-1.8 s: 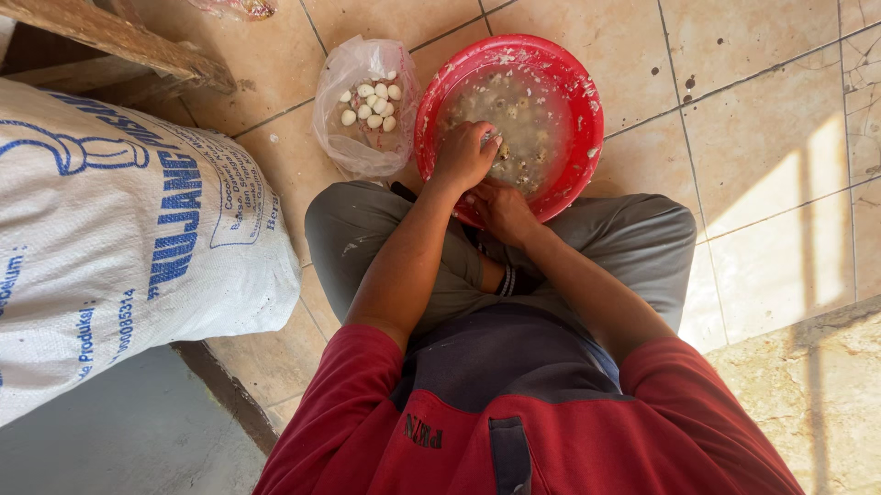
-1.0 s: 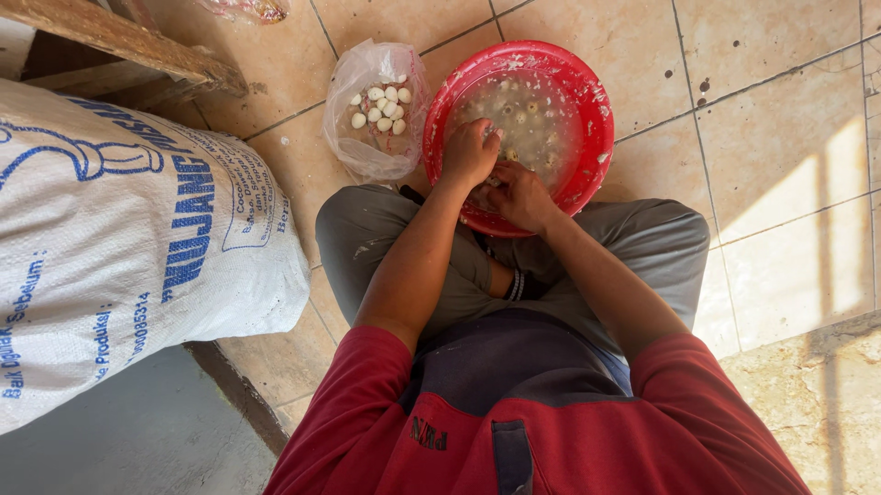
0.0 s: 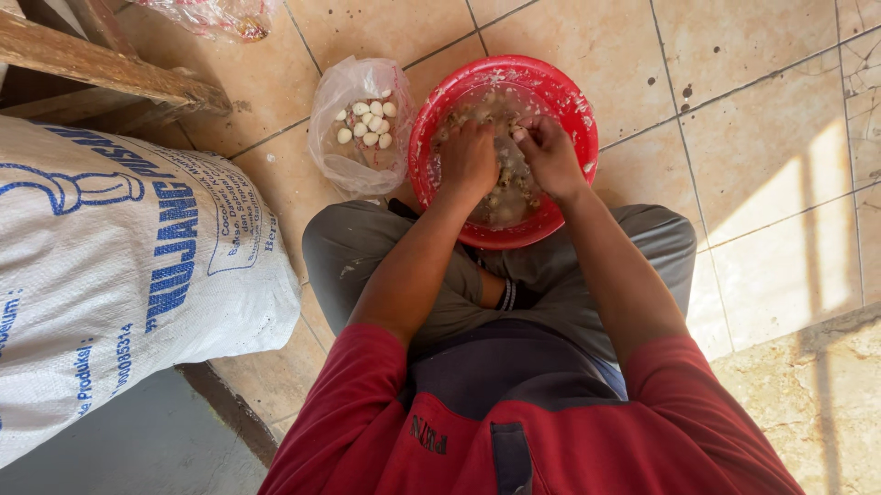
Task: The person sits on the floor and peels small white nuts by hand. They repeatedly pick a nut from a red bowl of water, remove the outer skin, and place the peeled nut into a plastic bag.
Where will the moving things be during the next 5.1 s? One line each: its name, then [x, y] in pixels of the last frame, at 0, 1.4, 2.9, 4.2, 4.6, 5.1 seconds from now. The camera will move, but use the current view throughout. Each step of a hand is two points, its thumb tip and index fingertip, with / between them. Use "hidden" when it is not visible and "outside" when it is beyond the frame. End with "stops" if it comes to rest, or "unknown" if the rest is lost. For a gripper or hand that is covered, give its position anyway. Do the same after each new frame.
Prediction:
small white quail egg (nut-like): [519, 135] [517, 148] [525, 161] [534, 155] [537, 154] [526, 146]
left hand: [486, 156]/[487, 136] [503, 152]/[520, 132] [516, 160]/[529, 144] [526, 168]/[537, 150] [531, 170]/[537, 150] [518, 154]/[531, 128]
right hand: [515, 134]/[516, 127] [546, 151]/[545, 144] [537, 160]/[536, 149] [543, 157]/[541, 153] [552, 153]/[551, 151] [561, 152]/[557, 147]

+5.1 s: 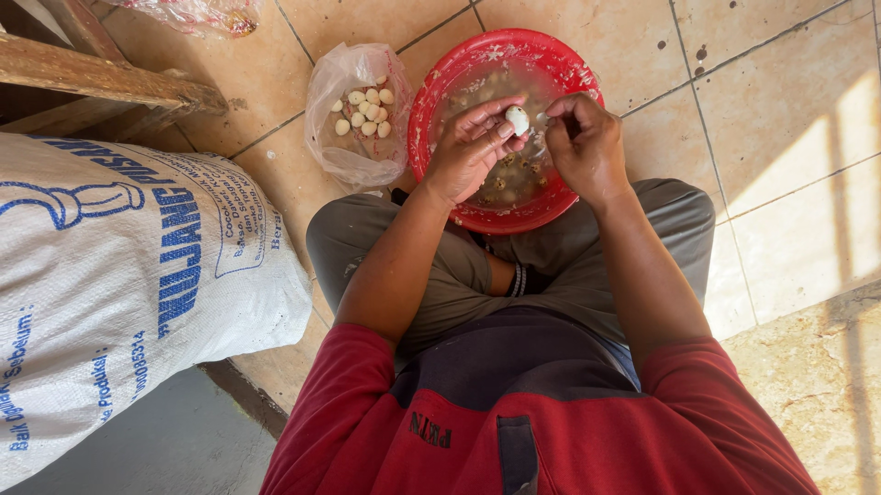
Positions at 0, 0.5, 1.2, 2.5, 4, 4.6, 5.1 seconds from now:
small white quail egg (nut-like): [516, 120] [525, 135] [529, 140] [520, 120] [516, 122] [523, 133] [523, 135]
left hand: [508, 129]/[520, 100] [519, 141]/[528, 120] [512, 138]/[532, 123] [507, 122]/[513, 106] [515, 125]/[513, 112] [516, 134]/[530, 112] [522, 140]/[525, 124]
right hand: [554, 123]/[550, 118] [541, 129]/[536, 124] [549, 131]/[553, 120] [533, 125]/[535, 114] [530, 129]/[530, 121] [573, 109]/[566, 93] [539, 143]/[538, 128]

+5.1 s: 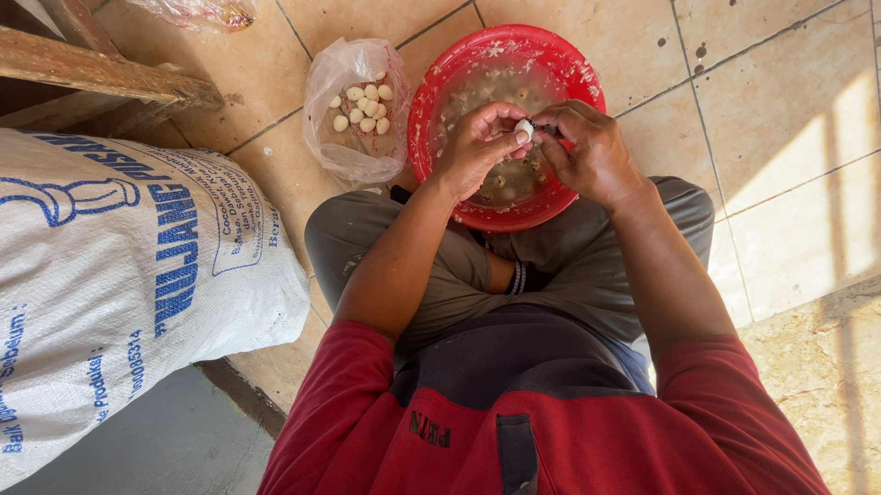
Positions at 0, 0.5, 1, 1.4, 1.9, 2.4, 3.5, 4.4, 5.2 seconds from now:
small white quail egg (nut-like): [523, 131] [532, 136] [389, 104] [366, 110] [341, 116] stops
left hand: [523, 135]/[526, 119] [529, 142]/[534, 127] [391, 111]/[393, 89] [371, 111]/[357, 90] [471, 152]/[476, 136] [466, 149]/[466, 139] [488, 123]/[484, 111] [522, 147]/[520, 124] [513, 144]/[521, 125]
right hand: [540, 139]/[539, 124] [549, 127]/[543, 119] [528, 155]/[518, 150] [518, 102]/[511, 90] [513, 158]/[514, 141] [479, 201]/[485, 192] [464, 208]/[465, 201] [528, 139]/[532, 130] [531, 141]/[525, 131]

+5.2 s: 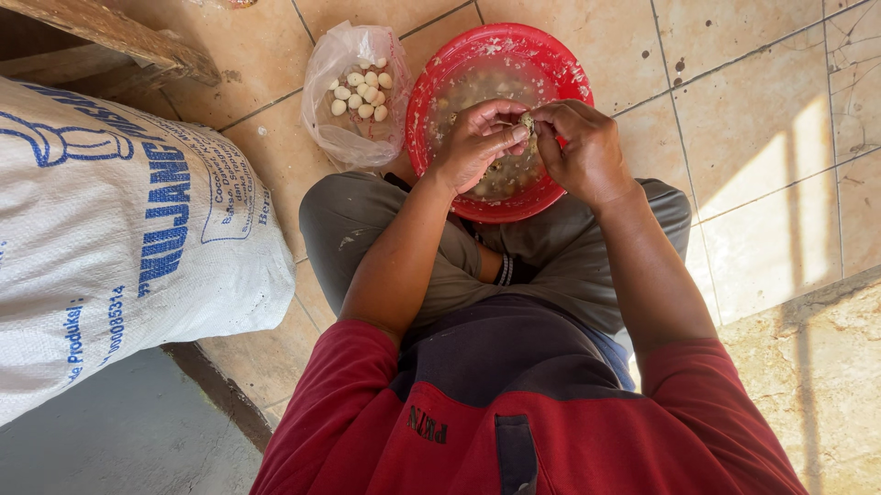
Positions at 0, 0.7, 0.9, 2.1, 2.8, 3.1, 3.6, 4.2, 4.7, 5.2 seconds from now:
right hand: [542, 127]/[536, 116] [557, 120]/[552, 112] [537, 124]/[537, 119] [557, 117]/[554, 112] [540, 122]/[544, 115] [542, 125]/[547, 115] [539, 127]/[537, 121] [553, 116]/[553, 108] [561, 117]/[551, 115] [534, 124]/[535, 119]

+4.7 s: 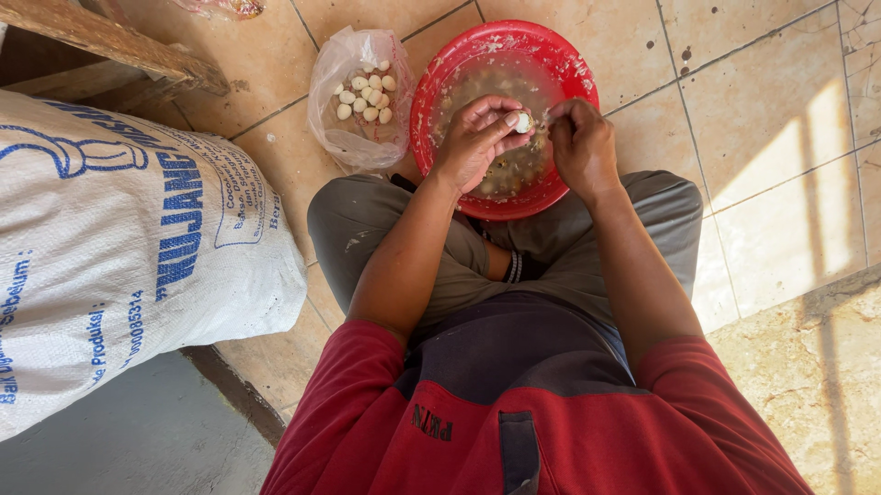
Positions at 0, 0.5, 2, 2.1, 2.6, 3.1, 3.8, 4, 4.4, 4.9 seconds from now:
left hand: [512, 119]/[518, 109] [520, 131]/[517, 117] [528, 145]/[532, 124] [529, 146]/[533, 123] [531, 146]/[538, 117] [533, 143]/[528, 114] [526, 132]/[533, 101] [528, 133]/[534, 99] [530, 138]/[535, 104] [532, 139]/[537, 109]
right hand: [562, 113]/[553, 112] [535, 122]/[536, 116] [542, 126]/[541, 120] [543, 123]/[545, 117] [562, 106]/[565, 98] [546, 128]/[542, 120] [552, 118]/[553, 110] [566, 108]/[553, 106] [539, 120]/[536, 115] [545, 121]/[551, 115]

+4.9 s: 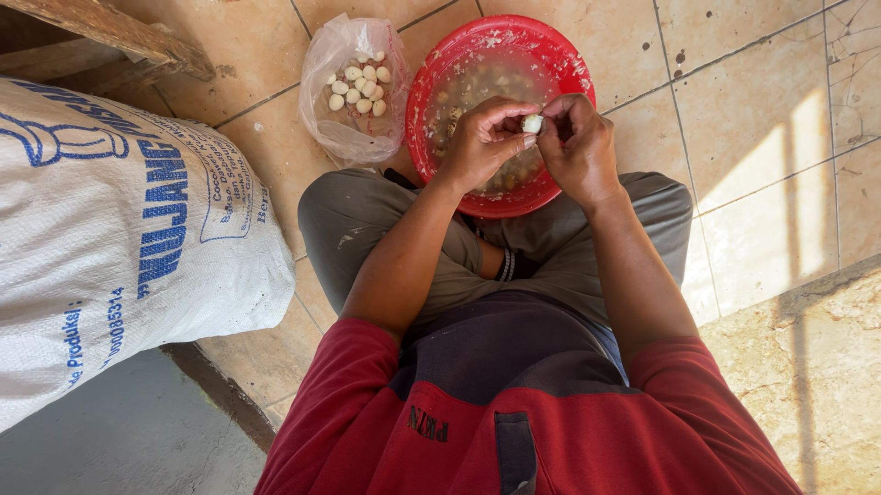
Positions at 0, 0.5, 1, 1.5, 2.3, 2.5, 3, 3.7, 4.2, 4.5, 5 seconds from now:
left hand: [531, 138]/[537, 109] [523, 123]/[535, 110] [515, 118]/[519, 107] [523, 134]/[522, 115] [515, 119]/[531, 109] [507, 111]/[523, 103] [515, 118]/[516, 115] [510, 111]/[521, 114] [520, 118]/[530, 112] stops
right hand: [545, 121]/[552, 115] [547, 125]/[549, 118] [541, 121]/[540, 114] [548, 119]/[550, 112] [568, 107]/[563, 101] [546, 128]/[549, 115] [537, 126]/[538, 115] [531, 135]/[534, 122] [544, 124]/[545, 115] [539, 125]/[542, 116] [546, 122]/[553, 114]

